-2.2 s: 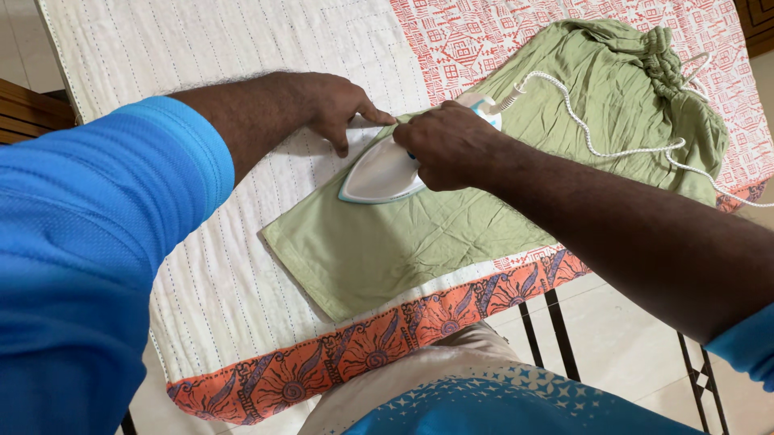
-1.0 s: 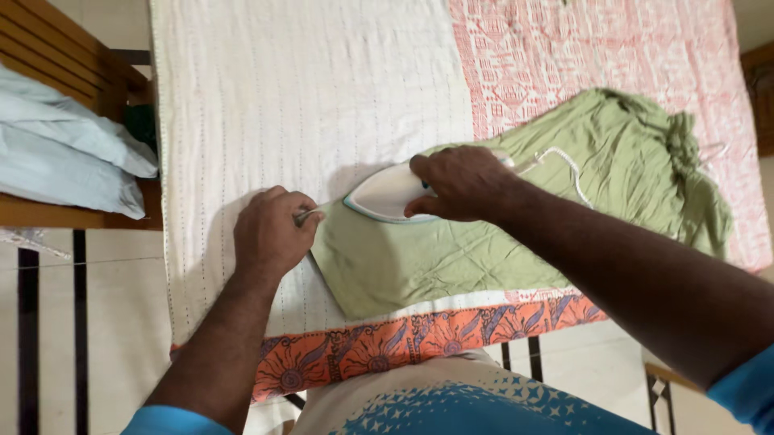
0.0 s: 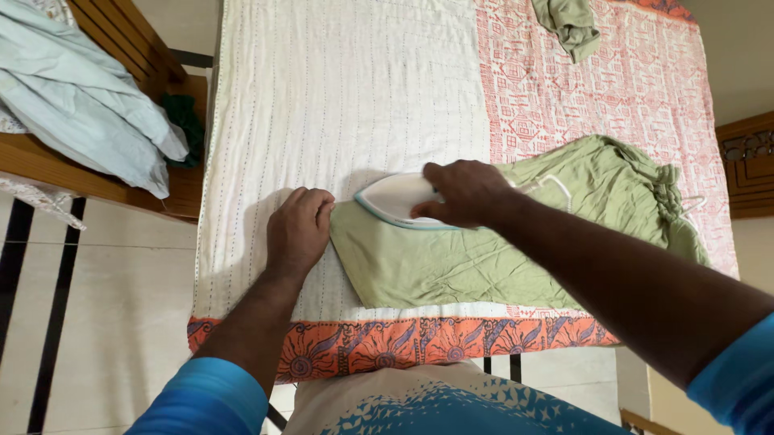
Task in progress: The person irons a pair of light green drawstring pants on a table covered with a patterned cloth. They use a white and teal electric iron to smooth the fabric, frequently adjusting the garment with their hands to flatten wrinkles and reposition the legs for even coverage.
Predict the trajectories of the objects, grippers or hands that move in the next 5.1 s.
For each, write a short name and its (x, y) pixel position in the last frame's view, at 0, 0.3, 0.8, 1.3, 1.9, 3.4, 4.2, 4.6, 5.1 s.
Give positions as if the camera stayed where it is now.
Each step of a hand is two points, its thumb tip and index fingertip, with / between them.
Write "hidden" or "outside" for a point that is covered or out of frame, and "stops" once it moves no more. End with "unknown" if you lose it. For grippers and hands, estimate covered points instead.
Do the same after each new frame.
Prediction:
white and teal electric iron: (429, 199) (473, 175) (547, 212) (460, 250) (414, 269) (473, 274) (448, 223) (391, 251) (471, 216)
light green drawstring pants: (526, 230) (524, 230) (558, 243) stops
left hand: (330, 204)/(328, 201) (328, 204)/(325, 201) (415, 242)/(415, 206) (403, 248)/(395, 199) (364, 277)/(361, 225) (386, 267)/(390, 216) (344, 247)/(350, 204) (342, 232)/(351, 201) (351, 236)/(354, 201)
right hand: (416, 215)/(437, 184) (455, 180)/(478, 154) (536, 187)/(554, 204) (463, 224)/(475, 248) (412, 247)/(435, 261) (475, 247)/(480, 269) (474, 197)/(470, 199) (420, 219)/(416, 222) (503, 171)/(496, 172)

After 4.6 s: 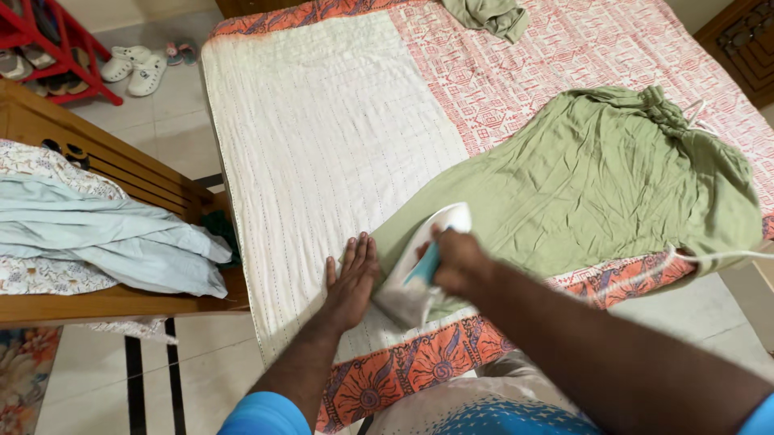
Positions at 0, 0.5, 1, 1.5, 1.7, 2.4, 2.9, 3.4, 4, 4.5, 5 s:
white and teal electric iron: (423, 266) (481, 206) (424, 238) (456, 185) (428, 197) (436, 209) (449, 222) (459, 194) (457, 195) (485, 170) (478, 179)
light green drawstring pants: (574, 199) (574, 199) (574, 199) (574, 199) (574, 199) (574, 199) (574, 199) (558, 182) (558, 183) (556, 173) (556, 186)
left hand: (373, 267)/(370, 238) (381, 267)/(373, 237) (372, 250)/(365, 221) (379, 267)/(363, 230) (384, 276)/(361, 231) (377, 272)/(361, 233) (422, 166)/(418, 167) (456, 152)/(453, 151) (478, 145)/(466, 149) (482, 142)/(477, 143) (508, 133)/(500, 132)
right hand: (435, 228)/(434, 232) (489, 154)/(483, 158) (434, 201)/(431, 207) (474, 139)/(467, 141) (449, 156)/(443, 157) (456, 167)/(451, 171) (468, 183)/(462, 190) (476, 160)/(469, 171) (476, 160)/(467, 171) (509, 134)/(496, 144) (494, 148)/(484, 162)

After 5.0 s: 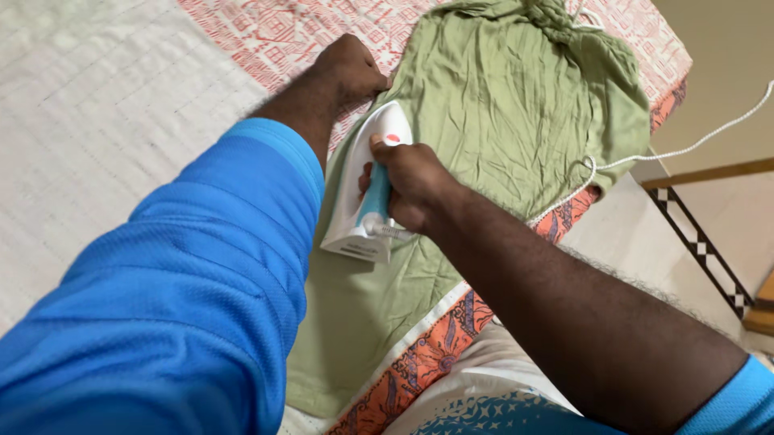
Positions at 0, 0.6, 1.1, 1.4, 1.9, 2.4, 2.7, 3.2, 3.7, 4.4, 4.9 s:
white and teal electric iron: (371, 185) (390, 126) (380, 158) (398, 119) (381, 130) (396, 84) (403, 93) (410, 89) (429, 54) (436, 56) (400, 160)
light green drawstring pants: (466, 163) (464, 182) (461, 170) (461, 178) (458, 155) (456, 160) (460, 160) (452, 163) (463, 143) (458, 154) (458, 154)
left hand: (385, 87)/(375, 86) (369, 69)/(361, 76) (395, 67)/(385, 65) (385, 58)/(378, 64) (407, 29)/(392, 43) (416, 24)/(399, 31) (420, 7)/(404, 10) (425, 14)/(414, 7) outside outside (368, 243)/(348, 199)
right hand: (376, 138)/(370, 155) (406, 60)/(396, 79) (386, 106)/(381, 126) (414, 55)/(401, 73) (386, 74)/(381, 94) (404, 19)/(394, 43) (418, 25)/(408, 46) (413, 29)/(405, 54) outside/(420, 22) outside/(437, 7) (410, 102)/(401, 117)

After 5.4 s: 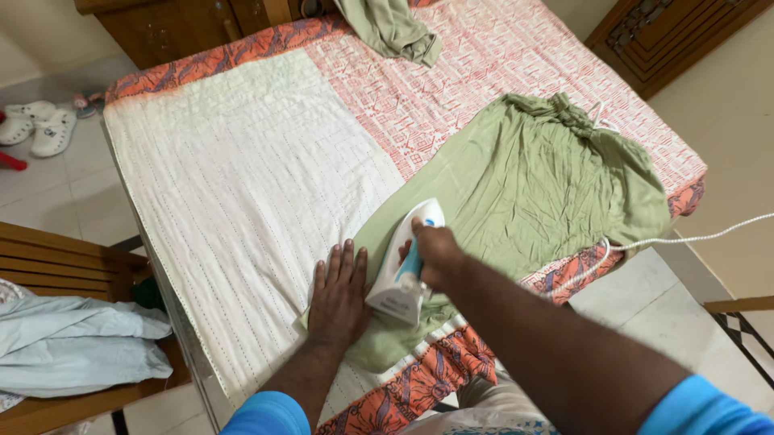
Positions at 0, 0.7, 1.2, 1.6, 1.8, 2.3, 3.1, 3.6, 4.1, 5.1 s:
white and teal electric iron: (406, 262) (438, 250) (469, 242) (426, 269) (433, 282) (463, 251) (542, 224) (533, 246) (534, 259) (473, 288)
light green drawstring pants: (502, 211) (502, 211) (502, 211) (502, 211) (502, 211) (502, 211) (483, 212) (473, 198) (470, 183) (456, 196)
left hand: (370, 287)/(362, 249) (370, 278)/(360, 243) (380, 283)/(369, 248) (379, 284)/(376, 253) (385, 290)/(379, 259) (383, 293)/(377, 261) (378, 396)/(375, 377) (389, 370)/(373, 381) (370, 367)/(366, 371) (342, 383)/(334, 385)
right hand: (416, 219)/(413, 231) (451, 205)/(448, 217) (486, 200)/(479, 211) (447, 225)/(440, 236) (452, 238)/(445, 249) (488, 211)/(481, 218) (526, 222)/(543, 212) (528, 254)/(524, 233) (534, 272)/(524, 241) (471, 299)/(458, 270)

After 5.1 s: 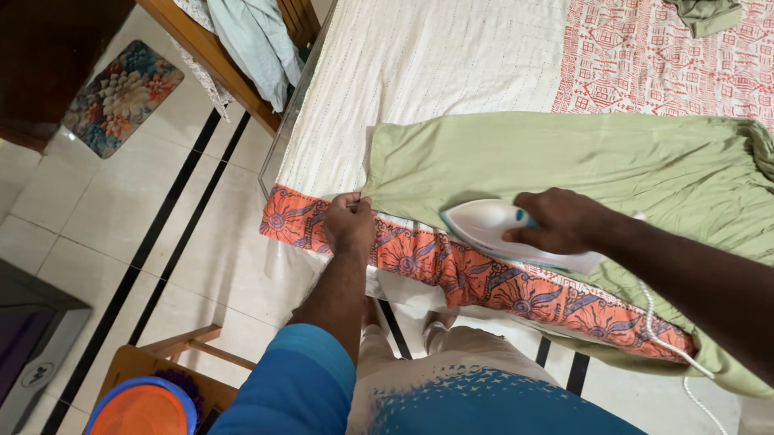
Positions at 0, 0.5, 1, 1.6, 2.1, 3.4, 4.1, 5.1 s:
white and teal electric iron: (520, 237) (454, 219) (483, 229) (619, 276) (712, 317) (521, 223) (554, 253) (562, 228)
light green drawstring pants: (593, 193) (604, 173) (601, 196) (625, 199) (609, 207) (578, 176) (588, 186) (606, 218)
left hand: (368, 198)/(362, 197) (374, 199)/(370, 199) (380, 201)/(378, 204) (382, 205)/(380, 208) (382, 208)/(385, 223) (381, 213)/(381, 218) (387, 213)/(389, 222) (504, 214)/(490, 175)
right hand: (509, 237)/(524, 217) (436, 224)/(455, 201) (472, 231)/(490, 208) (606, 277)/(622, 255) (700, 313)/(713, 293) (513, 235)/(526, 209) (545, 256)/(560, 234) (546, 203)/(563, 224)

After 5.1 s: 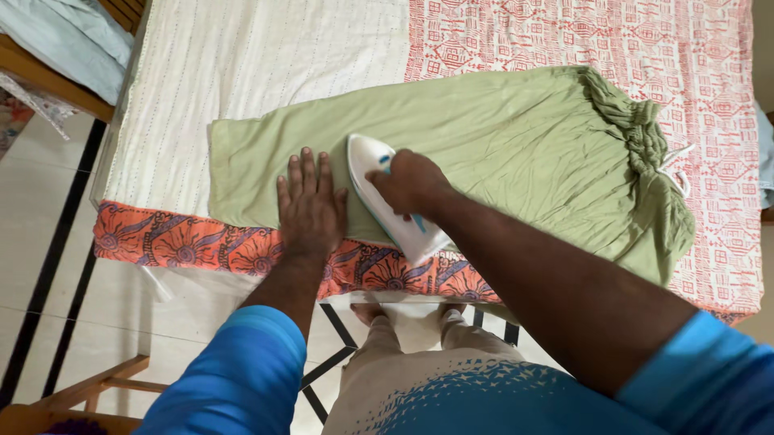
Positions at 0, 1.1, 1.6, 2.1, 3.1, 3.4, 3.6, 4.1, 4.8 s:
white and teal electric iron: (393, 199) (502, 209) (509, 239) (478, 241) (473, 195) (538, 191) (523, 201) (570, 226) (448, 212)
light green drawstring pants: (466, 163) (466, 163) (466, 163) (466, 163) (466, 163) (466, 163) (466, 163) (466, 163) (455, 197)
left hand: (344, 193)/(321, 155) (359, 199)/(318, 154) (403, 207)/(385, 154) (422, 225)/(409, 172) (422, 243)/(366, 191) (422, 253)/(370, 197) (431, 255)/(380, 198) (430, 235)/(396, 185) (396, 98)/(386, 94)
right hand: (369, 177)/(397, 195) (499, 173)/(512, 210) (502, 201)/(510, 235) (466, 209)/(494, 227) (462, 210)/(473, 179) (519, 190)/(535, 165) (503, 196)/(522, 173) (547, 186)/(563, 214) (455, 182)/(459, 205)

